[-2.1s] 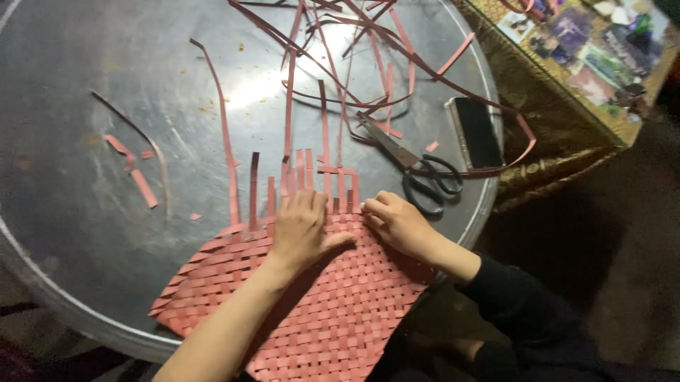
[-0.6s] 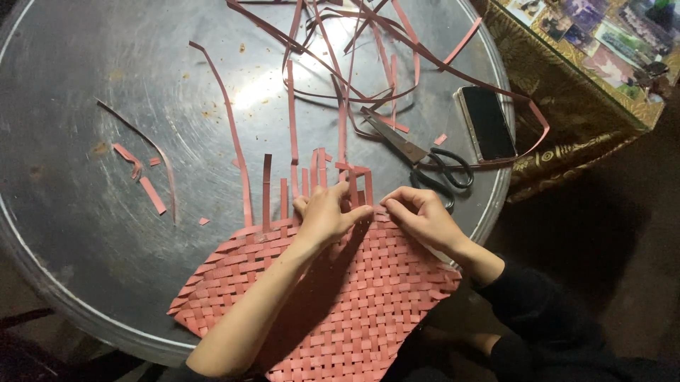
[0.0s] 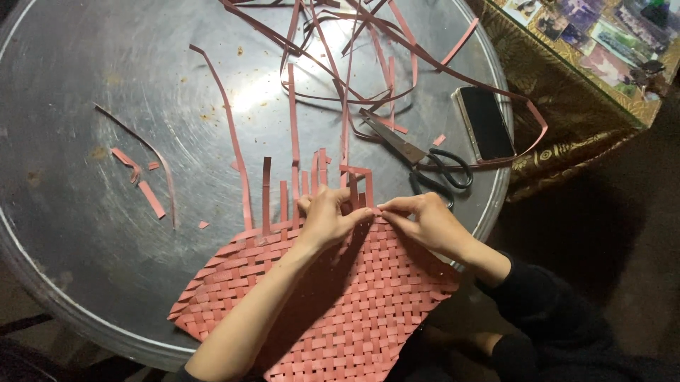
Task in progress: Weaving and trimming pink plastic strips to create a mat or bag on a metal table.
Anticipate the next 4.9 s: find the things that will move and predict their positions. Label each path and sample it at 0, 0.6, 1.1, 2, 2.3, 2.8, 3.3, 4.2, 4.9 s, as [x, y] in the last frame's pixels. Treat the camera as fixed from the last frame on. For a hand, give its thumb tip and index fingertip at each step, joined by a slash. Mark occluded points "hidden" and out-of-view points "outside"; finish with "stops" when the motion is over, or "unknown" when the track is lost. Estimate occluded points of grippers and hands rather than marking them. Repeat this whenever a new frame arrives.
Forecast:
pink woven mat: [324, 294] [326, 296] [325, 297] [318, 298] [316, 299] [318, 299] [316, 299] [312, 301] [310, 302]
left hand: [368, 212]/[354, 214] [371, 217]/[359, 216] [367, 215]/[354, 215] [367, 215]/[359, 213] [364, 213]/[355, 213] [367, 218]/[357, 215] [370, 237]/[350, 217] stops
right hand: [383, 217]/[373, 216] [377, 220]/[372, 228] [390, 219]/[375, 223] [377, 213]/[368, 201] [375, 214]/[366, 206] [374, 216]/[365, 213] [375, 213]/[369, 217] [373, 221]/[368, 220] [372, 212]/[372, 222]

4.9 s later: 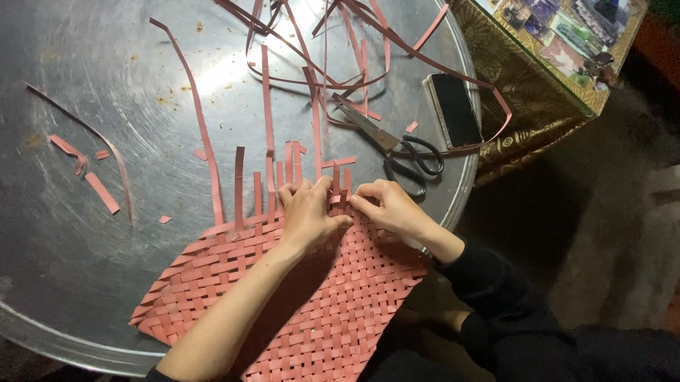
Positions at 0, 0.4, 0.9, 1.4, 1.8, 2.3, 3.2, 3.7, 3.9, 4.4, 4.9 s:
left hand: [348, 225]/[330, 197] [349, 226]/[330, 198] [351, 229]/[329, 201] [348, 229]/[329, 205] [348, 206]/[328, 209] [349, 209]/[333, 213] [347, 210]/[327, 214] [350, 208]/[330, 215] [348, 207]/[328, 215] [350, 209]/[337, 211] [349, 214]/[332, 217]
right hand: [352, 200]/[352, 210] [364, 219]/[360, 214] [361, 205]/[354, 201] [371, 194]/[361, 201] [380, 211]/[370, 221] [359, 213]/[358, 212] [357, 233]/[356, 214] [358, 233]/[354, 217] [357, 233]/[355, 217] [359, 230]/[355, 213] [375, 218]/[367, 212]

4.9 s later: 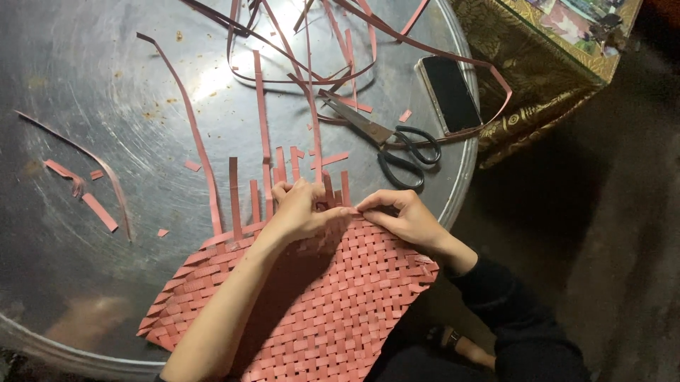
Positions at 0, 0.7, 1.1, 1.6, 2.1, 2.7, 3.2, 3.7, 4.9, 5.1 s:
black-handled scissors: [380, 135] [380, 135] [380, 135] [380, 135] [380, 135] [380, 135] [383, 134] [385, 132] [458, 233] [450, 247]
right hand: [364, 214]/[355, 209] [361, 216]/[353, 215] [357, 229]/[351, 222] [363, 215]/[351, 212] [353, 217]/[352, 230] [361, 206]/[359, 203] [398, 157]/[404, 135] [418, 142]/[415, 123] [482, 247]/[477, 275] [469, 256]/[478, 285]

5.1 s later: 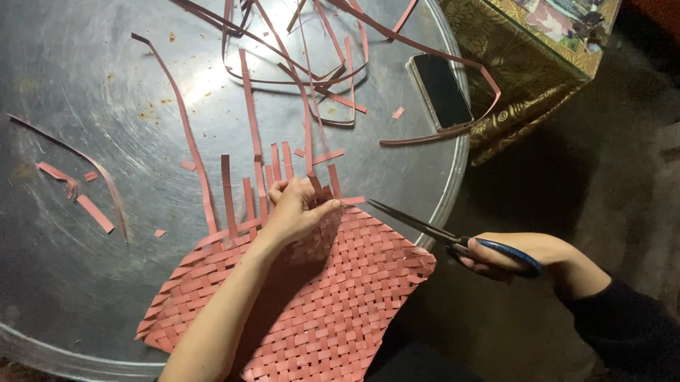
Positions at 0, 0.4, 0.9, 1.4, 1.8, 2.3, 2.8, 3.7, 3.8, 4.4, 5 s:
black-handled scissors: [446, 238] [440, 239] [414, 229] [403, 233] [401, 231] [411, 209] [379, 171] [371, 159] stops
left hand: [342, 204]/[317, 215] [339, 202]/[317, 215] [330, 204]/[317, 215] [332, 203]/[326, 212] [336, 205]/[324, 213] [334, 204]/[325, 213] [337, 203]/[323, 216] [337, 202]/[322, 210] [337, 204]/[321, 211] [351, 226]/[322, 215] [348, 226]/[324, 214]
right hand: [465, 245]/[475, 274] [467, 248]/[470, 274] [434, 235]/[450, 261] [425, 232]/[443, 267] [424, 234]/[438, 275] [421, 228]/[440, 245] [401, 197]/[411, 178] [352, 202]/[348, 199] [350, 199]/[344, 196] [349, 206]/[341, 207] [348, 208]/[341, 209]

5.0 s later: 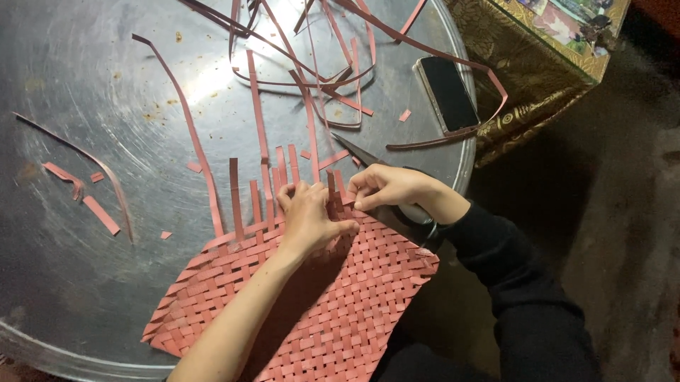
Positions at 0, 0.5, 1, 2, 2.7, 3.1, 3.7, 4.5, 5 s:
left hand: [356, 229]/[332, 217] [357, 226]/[334, 217] [357, 227]/[333, 215] [352, 228]/[333, 217] [349, 225]/[335, 217] [351, 229]/[331, 218] [350, 226]/[335, 218] [352, 208]/[335, 216] [351, 220]/[350, 211]
right hand: [357, 211]/[350, 212] [356, 208]/[348, 208] [358, 214]/[352, 214] [349, 207]/[350, 214] [350, 211]/[354, 214] [348, 209]/[352, 211] [352, 212]/[354, 215] [370, 230]/[362, 218] [370, 235]/[373, 224]

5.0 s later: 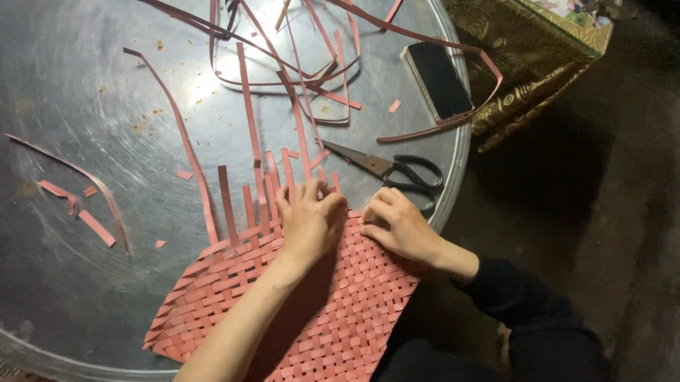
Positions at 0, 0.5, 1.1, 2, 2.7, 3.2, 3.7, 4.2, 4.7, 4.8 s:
left hand: [342, 218]/[339, 209] [338, 216]/[343, 210] [339, 220]/[343, 214] [339, 219]/[342, 214] [339, 233]/[343, 222] [317, 227]/[337, 217] [334, 217]/[326, 214] [335, 217]/[332, 214] [322, 240]/[324, 218] [320, 242]/[322, 224]
right hand: [361, 232]/[363, 220] [357, 233]/[360, 216] [373, 248]/[359, 235] [379, 243]/[351, 223] [356, 211]/[352, 209] [347, 223]/[347, 225] [348, 219]/[341, 217] [344, 216]/[344, 214] stops

